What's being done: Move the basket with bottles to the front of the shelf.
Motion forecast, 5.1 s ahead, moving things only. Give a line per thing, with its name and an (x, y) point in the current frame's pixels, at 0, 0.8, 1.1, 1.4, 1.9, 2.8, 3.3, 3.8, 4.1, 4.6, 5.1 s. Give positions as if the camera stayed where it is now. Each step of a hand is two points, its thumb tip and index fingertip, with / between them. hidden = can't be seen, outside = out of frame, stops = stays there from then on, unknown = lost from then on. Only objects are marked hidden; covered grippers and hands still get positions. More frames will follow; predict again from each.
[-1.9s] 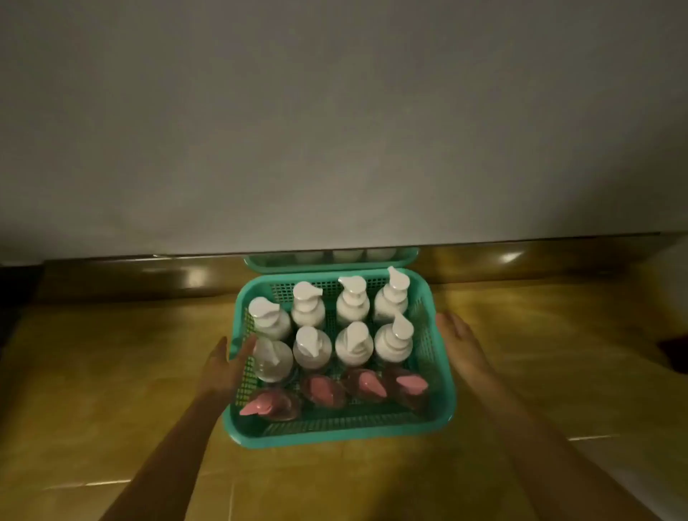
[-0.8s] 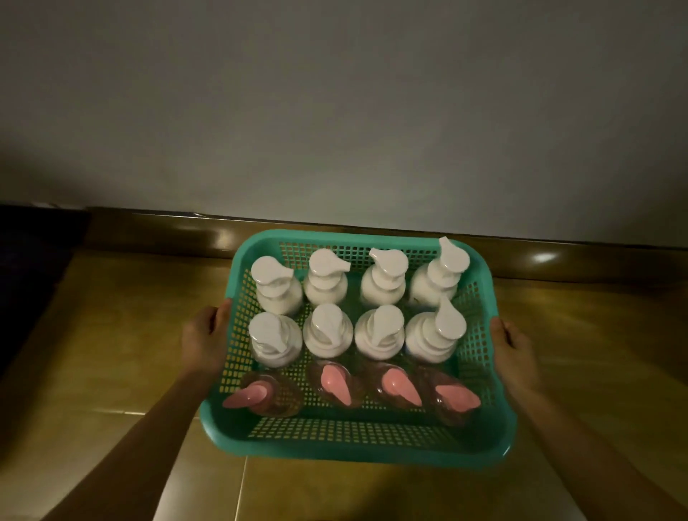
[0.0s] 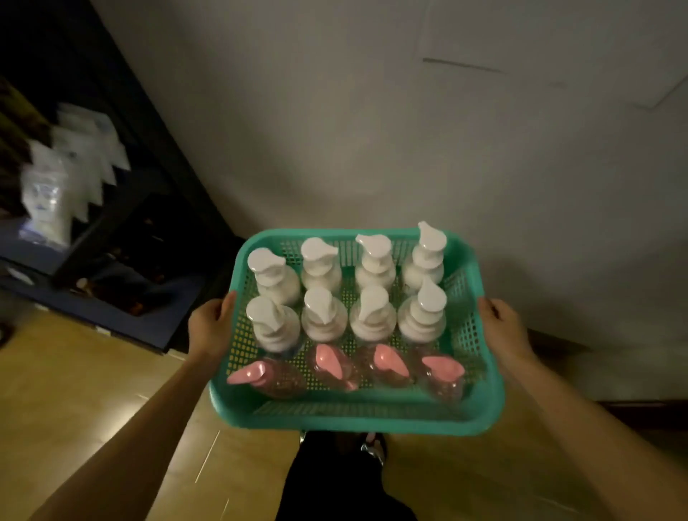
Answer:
green plastic basket: (358, 333) (216, 486) outside outside outside hidden hidden hidden outside outside outside
tall white pump bottle: (275, 278) outside outside outside hidden hidden hidden hidden outside outside outside
tall white pump bottle: (321, 267) (97, 470) outside outside hidden hidden hidden hidden outside outside outside
tall white pump bottle: (375, 264) (158, 404) outside outside hidden hidden hidden hidden outside outside outside
tall white pump bottle: (425, 260) (203, 358) outside outside hidden hidden hidden hidden hidden outside outside
white pump bottle with blue label: (274, 324) outside outside outside hidden hidden hidden hidden outside outside outside
white pump bottle with blue label: (324, 315) outside outside outside hidden hidden hidden hidden outside outside outside
white pump bottle with blue label: (373, 315) (218, 443) outside outside hidden hidden hidden hidden outside outside outside
white pump bottle with blue label: (424, 314) (261, 403) outside outside hidden hidden hidden hidden hidden outside outside
clear pink pump bottle: (269, 377) outside outside outside hidden hidden hidden hidden outside outside outside
clear pink pump bottle: (333, 365) outside outside outside outside hidden hidden hidden outside outside outside
clear pink pump bottle: (386, 363) (284, 465) outside outside outside hidden hidden hidden outside outside outside
clear pink pump bottle: (441, 375) (335, 425) outside outside outside hidden hidden hidden hidden outside outside
left hand: (231, 290)/(233, 320) outside outside unknown
right hand: (478, 296)/(470, 309) (299, 312)/(309, 335) (136, 452)/(164, 459) outside outside unknown

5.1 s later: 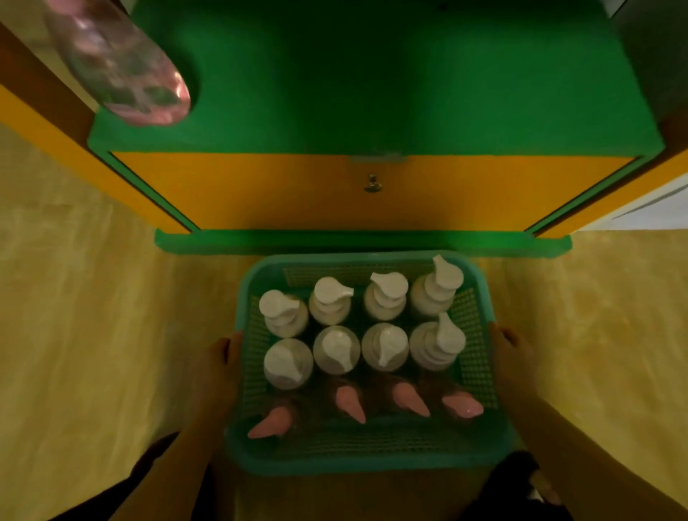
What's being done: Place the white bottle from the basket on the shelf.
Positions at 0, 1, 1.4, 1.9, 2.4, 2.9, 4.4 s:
tall white pump bottle: (285, 315) (293, 304) (292, 302) (281, 294) (85, 247) hidden hidden
tall white pump bottle: (330, 302) (336, 291) (334, 289) (338, 283) (339, 199) hidden hidden
tall white pump bottle: (385, 297) (396, 287) stops
white pump bottle with blue label: (337, 350) (343, 337) stops
clear pink pump bottle: (282, 417) (288, 403) stops
left hand: (238, 328)/(248, 350) (276, 299)/(270, 261) (301, 300)/(290, 272) (288, 278)/(277, 256) (70, 89)/outside unknown
right hand: (493, 320)/(482, 329) (462, 253)/(451, 236) (335, 291)/(335, 255) (333, 273)/(338, 242) (322, 90)/outside unknown

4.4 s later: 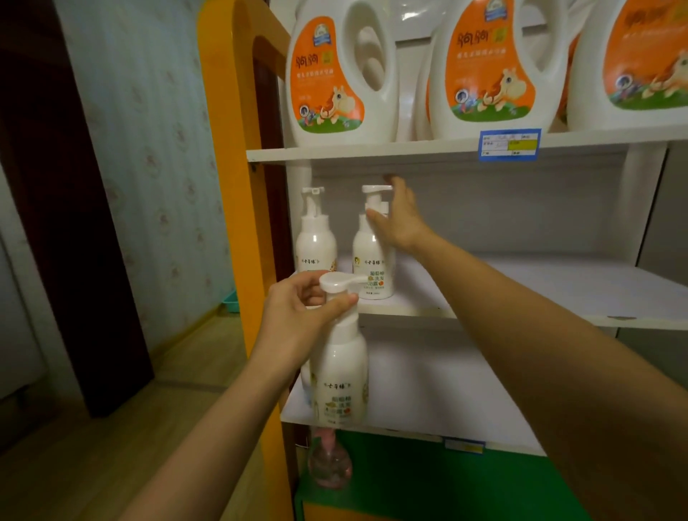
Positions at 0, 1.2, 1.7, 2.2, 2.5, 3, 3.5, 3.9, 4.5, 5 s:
tall white pump bottle: (339, 360) (430, 255) stops
tall white pump bottle: outside outside outside outside outside outside outside outside (429, 514) (404, 421)
tall white pump bottle: outside outside outside outside outside outside outside outside (531, 471) (521, 253)
left hand: (359, 293)/(347, 270) (387, 258)/(408, 263) (409, 261)/(434, 258) (446, 375)/(445, 355) outside/(450, 507) outside outside outside (431, 460)/(414, 435) (423, 377)/(398, 338)
right hand: (369, 209)/(384, 181) (425, 272)/(439, 246) (429, 265)/(444, 248) (494, 373)/(482, 359) outside outside outside outside (514, 411)/(520, 380) (506, 187)/(518, 173)

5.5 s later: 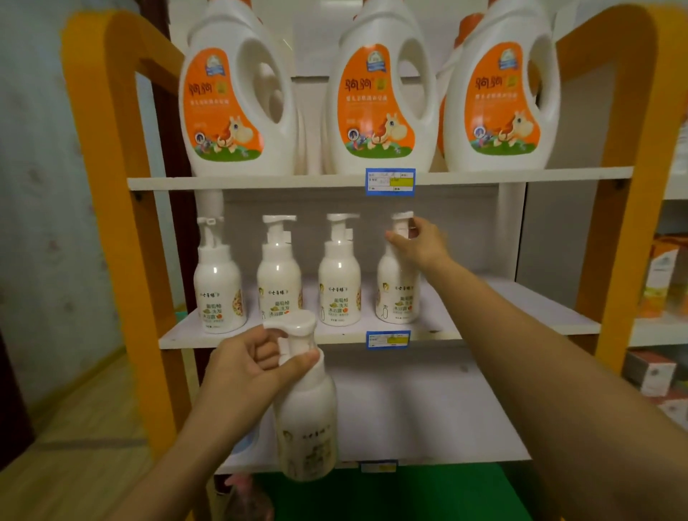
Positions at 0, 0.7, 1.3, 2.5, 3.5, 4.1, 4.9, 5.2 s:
tall white pump bottle: (304, 408) (381, 409) (473, 277) (463, 273) stops
white pump bottle with blue label: hidden hidden hidden hidden outside outside outside (328, 483)
left hand: (317, 359)/(308, 334) (395, 343)/(379, 322) (451, 271)/(473, 276) (410, 366)/(421, 362) outside outside outside/(299, 507) outside/(265, 495)
right hand: (384, 228)/(396, 225) (380, 465)/(387, 392) (467, 302)/(481, 264) (440, 383)/(440, 346) outside outside (346, 507)/(353, 488) (309, 432)/(318, 416)

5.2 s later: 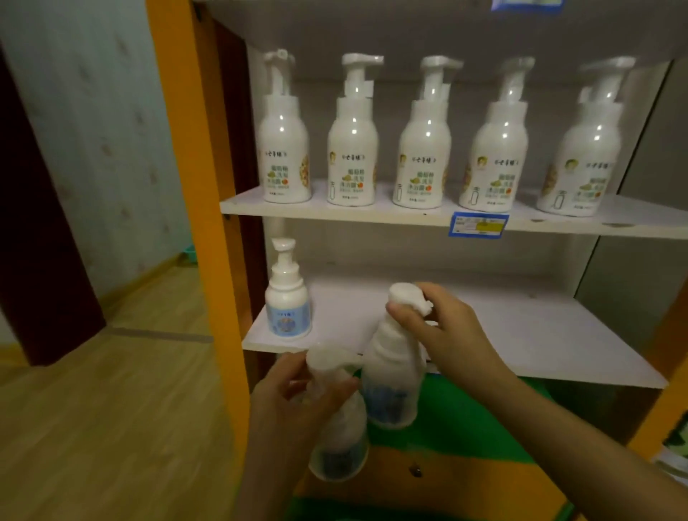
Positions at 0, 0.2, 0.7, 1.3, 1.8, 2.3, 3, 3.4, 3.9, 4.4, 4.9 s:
white pump bottle with blue label: (338, 421) (325, 419) (310, 402) (333, 412) (407, 370) (415, 303) (404, 300) stops
white pump bottle with blue label: (393, 365) (363, 309) (347, 296) stops
left hand: (359, 381)/(339, 355) (344, 385)/(329, 353) (322, 363)/(309, 336) (344, 365)/(332, 341) (386, 340)/(394, 342) (395, 301)/(415, 302) (398, 327)/(390, 302) (414, 458)/(423, 433) outside outside outside
right hand: (388, 302)/(393, 293) (357, 248)/(363, 246) (334, 247)/(350, 244) (358, 413)/(344, 376) (392, 404)/(413, 358) (410, 322)/(424, 293) (424, 342)/(449, 298) (506, 484)/(490, 452) outside outside outside/(495, 514)

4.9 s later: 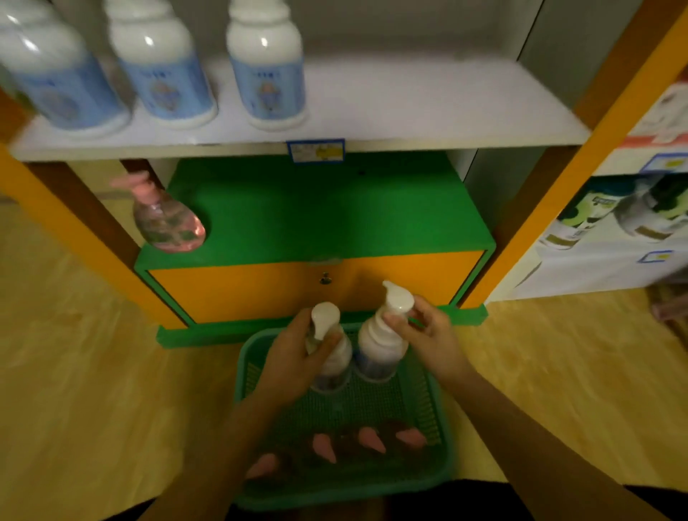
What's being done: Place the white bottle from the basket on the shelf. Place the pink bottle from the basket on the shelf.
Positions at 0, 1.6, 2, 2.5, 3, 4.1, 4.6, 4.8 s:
white pump bottle with blue label: (329, 350) (258, 149) (291, 160) (410, 165) (475, 39) (454, 50) hidden hidden
white pump bottle with blue label: (383, 338) (362, 55) (363, 49) (363, 49) (363, 49) (363, 49) hidden hidden
left hand: (342, 330)/(334, 314) (275, 73)/(255, 84) (313, 74)/(296, 91) (455, 94)/(440, 86) (447, 40)/(473, 48) (316, 251)/(329, 236) (287, 459)/(282, 430) (270, 476)/(281, 456)
right hand: (385, 320)/(385, 297) outside (365, 138)/(356, 79) (388, 218)/(414, 146) (451, 86)/(475, 37) (389, 255)/(384, 237) (305, 451)/(320, 412) (316, 463)/(314, 431)

